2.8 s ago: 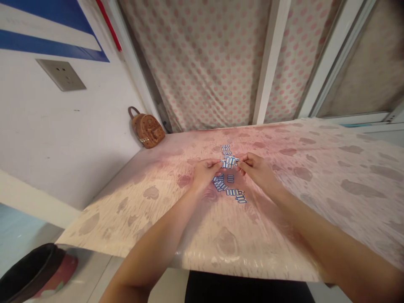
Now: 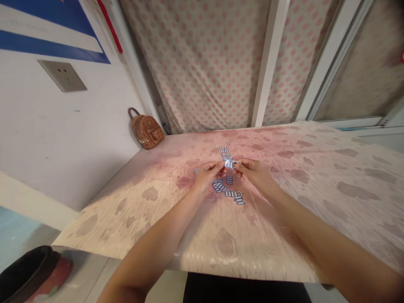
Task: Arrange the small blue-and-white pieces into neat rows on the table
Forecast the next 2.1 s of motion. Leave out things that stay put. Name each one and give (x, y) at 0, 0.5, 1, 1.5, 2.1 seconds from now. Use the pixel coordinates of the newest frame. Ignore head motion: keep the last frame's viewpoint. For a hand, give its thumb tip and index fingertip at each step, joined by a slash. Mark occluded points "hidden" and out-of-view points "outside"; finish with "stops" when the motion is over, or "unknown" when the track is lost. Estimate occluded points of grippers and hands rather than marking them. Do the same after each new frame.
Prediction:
stack of blue-and-white label strips: (229, 163) (230, 163) (221, 161) (222, 162) (223, 163)
blue-and-white label strip: (239, 199) (239, 199) (239, 199) (240, 199) (242, 183)
left hand: (227, 162)/(227, 166) (227, 163)/(227, 166) (216, 159)/(217, 162) stops
right hand: (234, 164)/(235, 171) (234, 165)/(235, 171) (236, 194)/(237, 190) (244, 199)/(240, 193) (241, 178)/(238, 176)

